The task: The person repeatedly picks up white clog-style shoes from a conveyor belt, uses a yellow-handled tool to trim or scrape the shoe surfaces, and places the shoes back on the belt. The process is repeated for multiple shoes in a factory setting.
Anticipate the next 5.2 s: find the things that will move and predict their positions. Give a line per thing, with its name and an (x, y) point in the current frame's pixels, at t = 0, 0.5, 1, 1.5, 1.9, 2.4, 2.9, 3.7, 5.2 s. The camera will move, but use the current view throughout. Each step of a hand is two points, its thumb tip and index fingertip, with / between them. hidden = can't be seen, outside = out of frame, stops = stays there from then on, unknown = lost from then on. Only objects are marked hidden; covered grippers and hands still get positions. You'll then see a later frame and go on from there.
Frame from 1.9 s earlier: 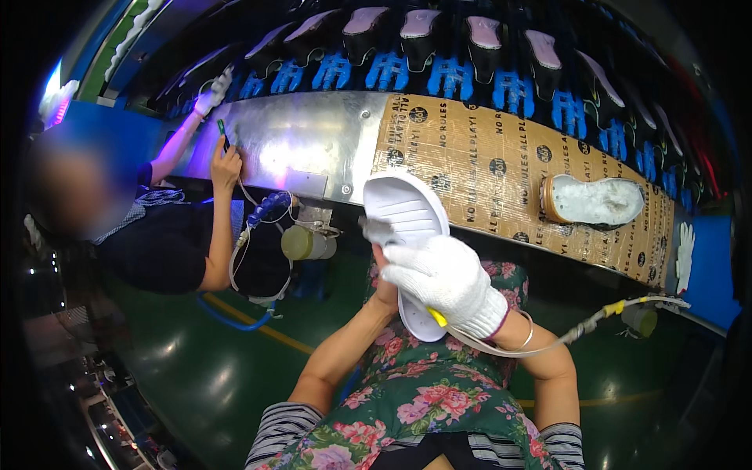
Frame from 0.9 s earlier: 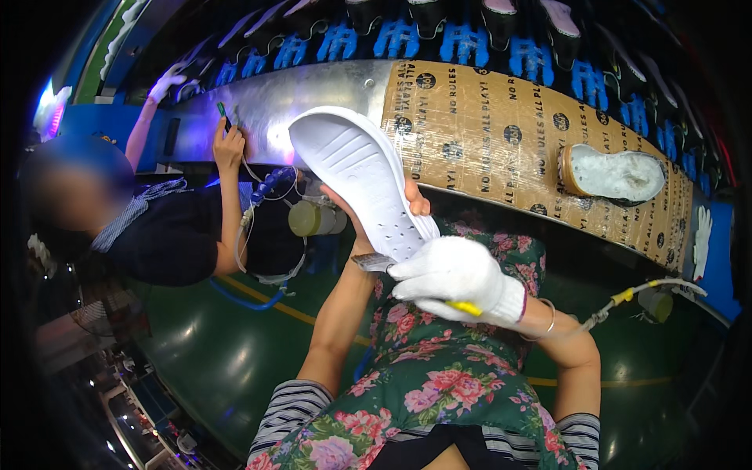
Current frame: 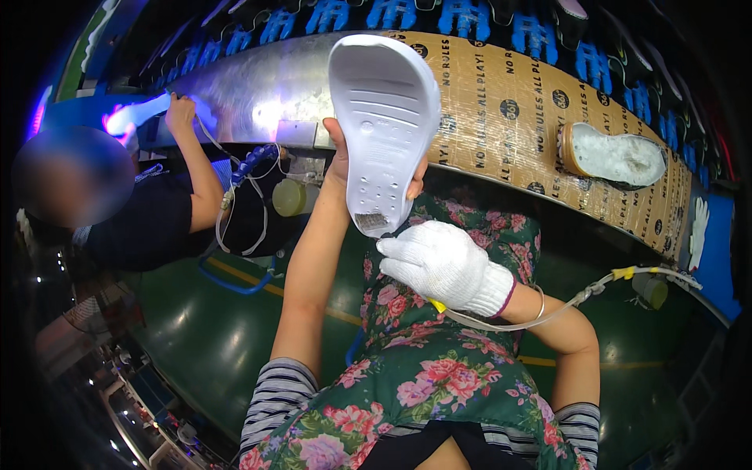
white perforated shoe sole: (383, 139) (435, 159) (358, 94) (396, 193) (421, 194) (409, 188) (381, 157) (365, 128) (492, 150)
yellow-handled brush with hose: (415, 274) (427, 258) (470, 174) (467, 187) (447, 185) (433, 218) (438, 229) (436, 267) (447, 273)
left hand: (304, 126)/(423, 119) (405, 130)/(439, 145) (341, 88)/(369, 63) (353, 214)/(418, 175) (373, 201)/(427, 170) (373, 207)/(425, 180) (338, 182)/(411, 143) (320, 157)/(413, 124) (383, 118)/(474, 130)
right hand: (402, 275)/(385, 265) (408, 269)/(397, 260) (463, 179)/(462, 163) (444, 194)/(442, 173) (435, 188)/(416, 163) (415, 218)/(398, 198) (416, 231)/(408, 218) (416, 266)/(404, 261) (432, 276)/(416, 273)

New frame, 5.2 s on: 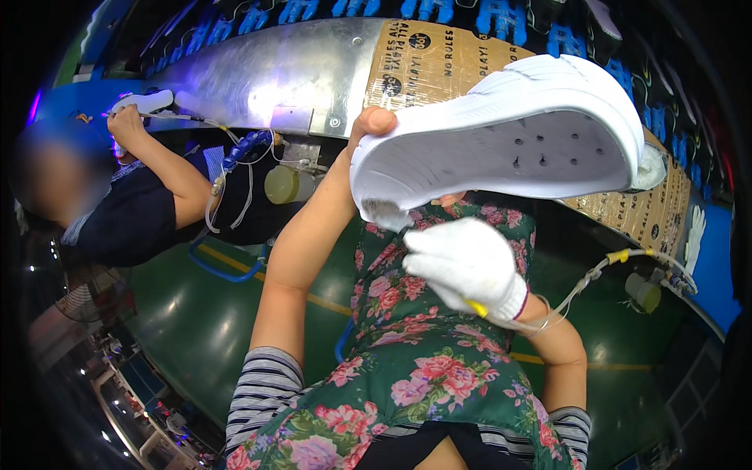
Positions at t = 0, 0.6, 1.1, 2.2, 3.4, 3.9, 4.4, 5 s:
white perforated shoe sole: (493, 143) (455, 100) (443, 140) hidden hidden hidden hidden hidden
white perforated shoe sole: hidden hidden hidden hidden hidden (312, 103) (423, 230) (421, 186)
yellow-handled brush with hose: (442, 268) (443, 249) (514, 167) (494, 190) (488, 183) (560, 153) (474, 194) (423, 192)
left hand: (382, 105)/(475, 122) (339, 91)/(471, 116) (379, 128)/(457, 129) unknown
right hand: (426, 270)/(409, 267) (418, 255)/(418, 249) (499, 168)/(493, 154) (480, 191)/(480, 175) (476, 183)/(475, 171) (555, 159)/(565, 144) (449, 198)/(450, 185) (417, 206)/(394, 180)

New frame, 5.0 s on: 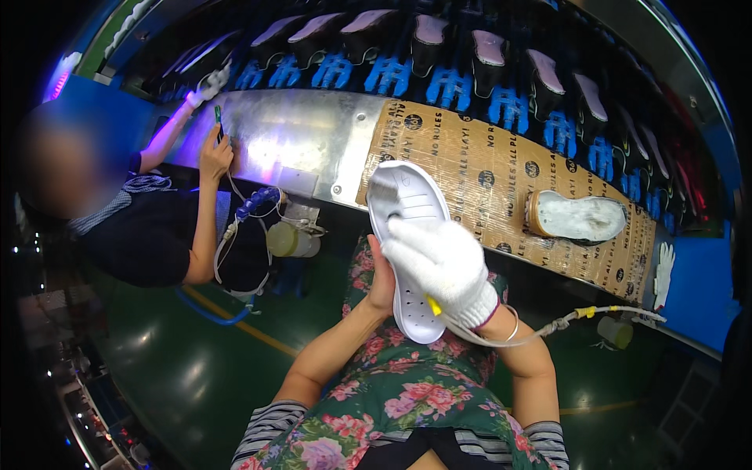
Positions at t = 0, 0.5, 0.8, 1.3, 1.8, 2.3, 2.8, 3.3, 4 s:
white perforated shoe sole: (408, 250) (380, 244) (369, 231) (350, 210) (381, 224) (365, 210) (355, 198) (395, 183) (439, 222)
yellow-handled brush with hose: (412, 256) (414, 277) (410, 291) (407, 297) (414, 290) (422, 287) (419, 315) (413, 305) (407, 303)
left hand: (363, 234)/(416, 215) (338, 231)/(392, 205) (323, 221)/(391, 204) (300, 209)/(390, 212) (339, 213)/(417, 207) (314, 215)/(404, 210) (320, 186)/(386, 203) (326, 165)/(434, 170) (429, 193)/(439, 211)
right hand: (406, 267)/(391, 245) (403, 287)/(393, 270) (396, 301)/(387, 293) (394, 299)/(387, 286) (402, 290)/(391, 280) (412, 295)/(405, 282) (404, 324)/(398, 315) (399, 307)/(396, 296) (399, 307)/(386, 297)

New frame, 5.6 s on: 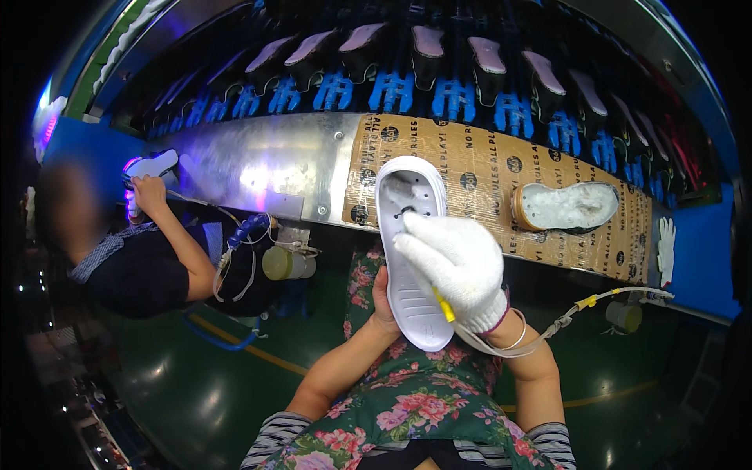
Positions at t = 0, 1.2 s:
white perforated shoe sole: (412, 254) (356, 210)
yellow-handled brush with hose: (425, 258) (419, 290)
left hand: (378, 263)/(421, 243) (321, 229)/(381, 192)
right hand: (417, 262)/(400, 240) (397, 284)/(392, 274)

